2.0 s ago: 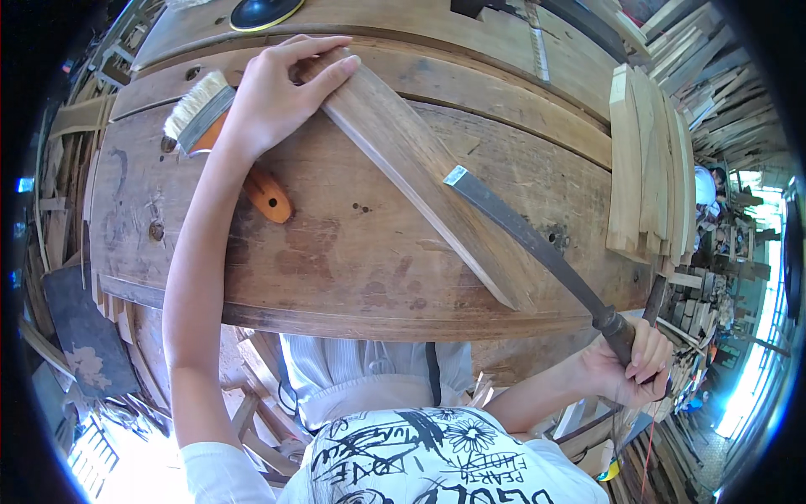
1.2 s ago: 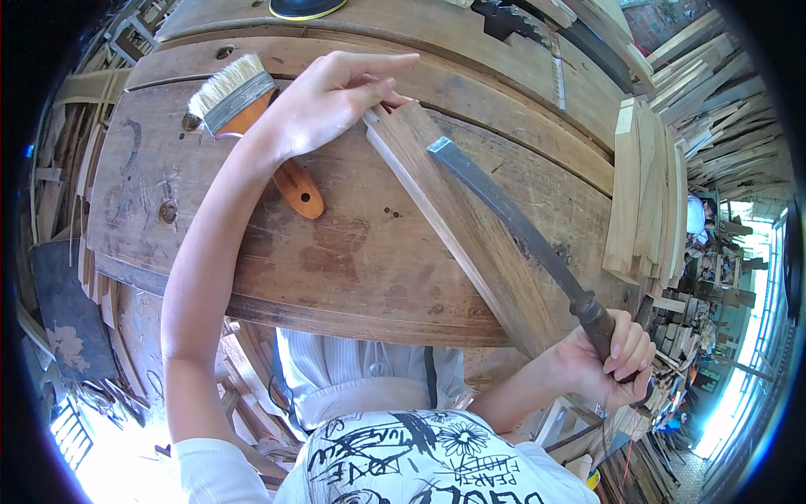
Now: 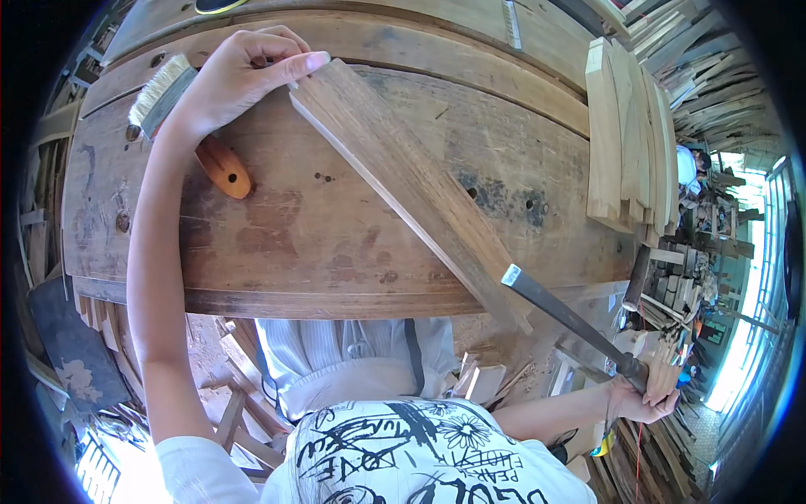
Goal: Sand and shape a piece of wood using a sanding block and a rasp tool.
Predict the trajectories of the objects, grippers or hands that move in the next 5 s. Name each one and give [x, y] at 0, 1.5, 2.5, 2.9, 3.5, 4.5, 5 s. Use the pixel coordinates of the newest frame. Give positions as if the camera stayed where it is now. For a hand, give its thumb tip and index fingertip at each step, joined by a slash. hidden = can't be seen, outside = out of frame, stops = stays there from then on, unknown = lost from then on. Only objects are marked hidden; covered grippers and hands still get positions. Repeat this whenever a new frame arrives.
long chisel with dark wooden handle: [588, 333] [563, 305] [540, 251] [544, 253] [525, 231] [569, 277] [591, 347]
right hand: [678, 392]/[664, 399] [655, 368]/[641, 375] [661, 344]/[639, 357] [659, 344]/[638, 355] [654, 336]/[630, 346] [670, 356]/[658, 361] [668, 393]/[658, 397]

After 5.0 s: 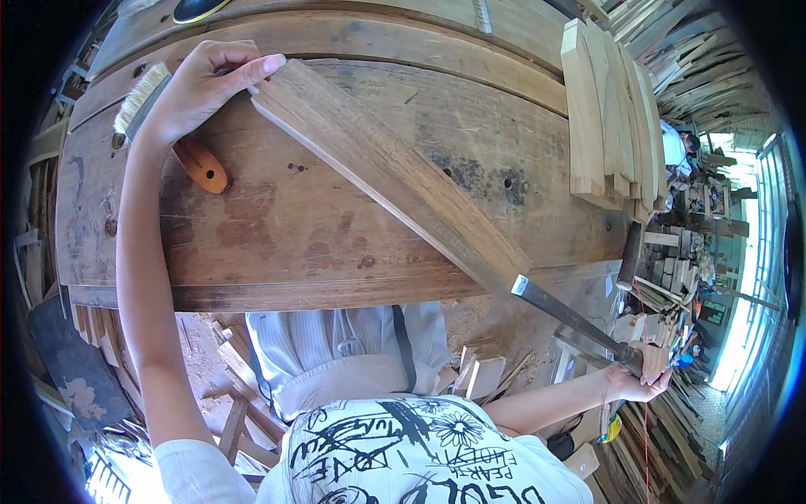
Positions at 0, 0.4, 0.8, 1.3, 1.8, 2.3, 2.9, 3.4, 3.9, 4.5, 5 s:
long chisel with dark wooden handle: [587, 329] [580, 333] [564, 320] [562, 320] [570, 327] [546, 288] [482, 190] [523, 234] [508, 238] [484, 211] [545, 259]
left hand: [277, 65]/[248, 88] [274, 64]/[245, 89] [274, 63]/[245, 88] [274, 62]/[243, 85] [277, 66]/[247, 87] [285, 69]/[258, 90] [301, 70]/[273, 86] [297, 70]/[271, 84] [296, 70]/[263, 87] [298, 71]/[272, 86] [288, 73]/[264, 87]
right hand: [671, 371]/[660, 375] [660, 374]/[648, 377] [636, 352]/[624, 355] [631, 356]/[620, 357] [650, 370]/[640, 373] [656, 353]/[644, 357] [656, 291]/[637, 302] [666, 327]/[645, 338] [657, 338]/[637, 348] [649, 317]/[623, 332] [669, 337]/[658, 337]

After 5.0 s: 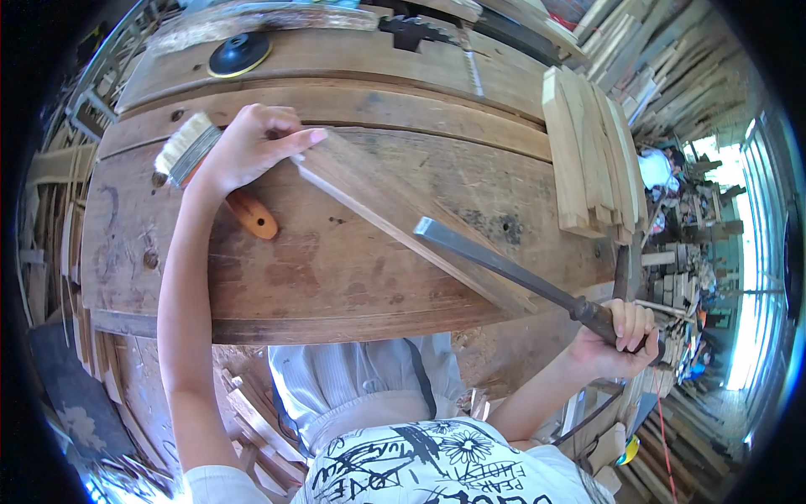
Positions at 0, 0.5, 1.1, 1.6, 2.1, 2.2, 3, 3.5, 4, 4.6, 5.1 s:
long chisel with dark wooden handle: [542, 287] [583, 356] [578, 252] [564, 241] [554, 232] stops
wooden slat with tenon ends: [413, 220] [430, 235] stops
paintbrush with orange handle: [215, 175] [215, 175] [215, 175] [215, 175] [222, 184] [216, 168] [441, 207] [384, 137] [262, 22] [476, 114] [474, 118]
left hand: [322, 138]/[297, 148] [314, 136]/[309, 96] [496, 323]/[541, 306] [188, 197]/[233, 154] [216, 216]/[233, 189] [207, 205]/[217, 181] [418, 153]/[418, 178] [347, 90]/[351, 103] [284, 8]/[276, 12] [466, 142]/[484, 134] [457, 167]/[488, 149]
right hand: [659, 334]/[649, 336] [660, 386]/[653, 383] [654, 330]/[641, 309] [629, 308]/[621, 281] [619, 285]/[608, 274] [618, 282]/[607, 273] [616, 277]/[606, 269] stops

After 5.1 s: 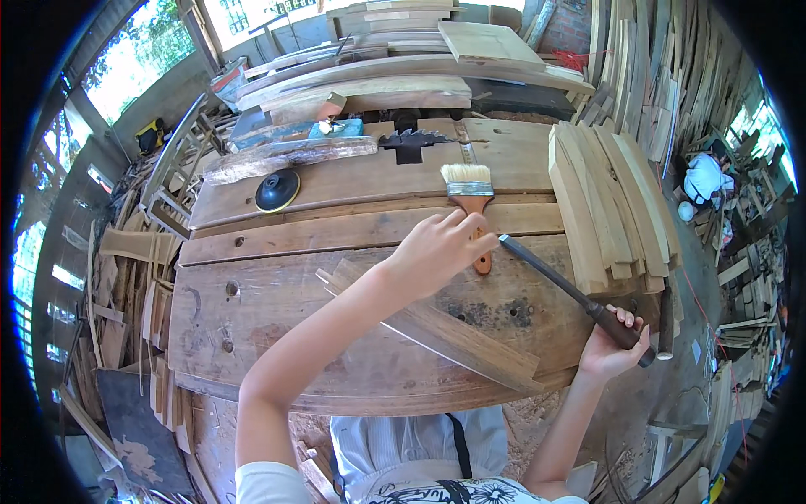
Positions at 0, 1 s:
wooden slat with tenon ends: [428, 329] [233, 231]
left hand: [463, 263]/[487, 240] [226, 284]/[203, 250]

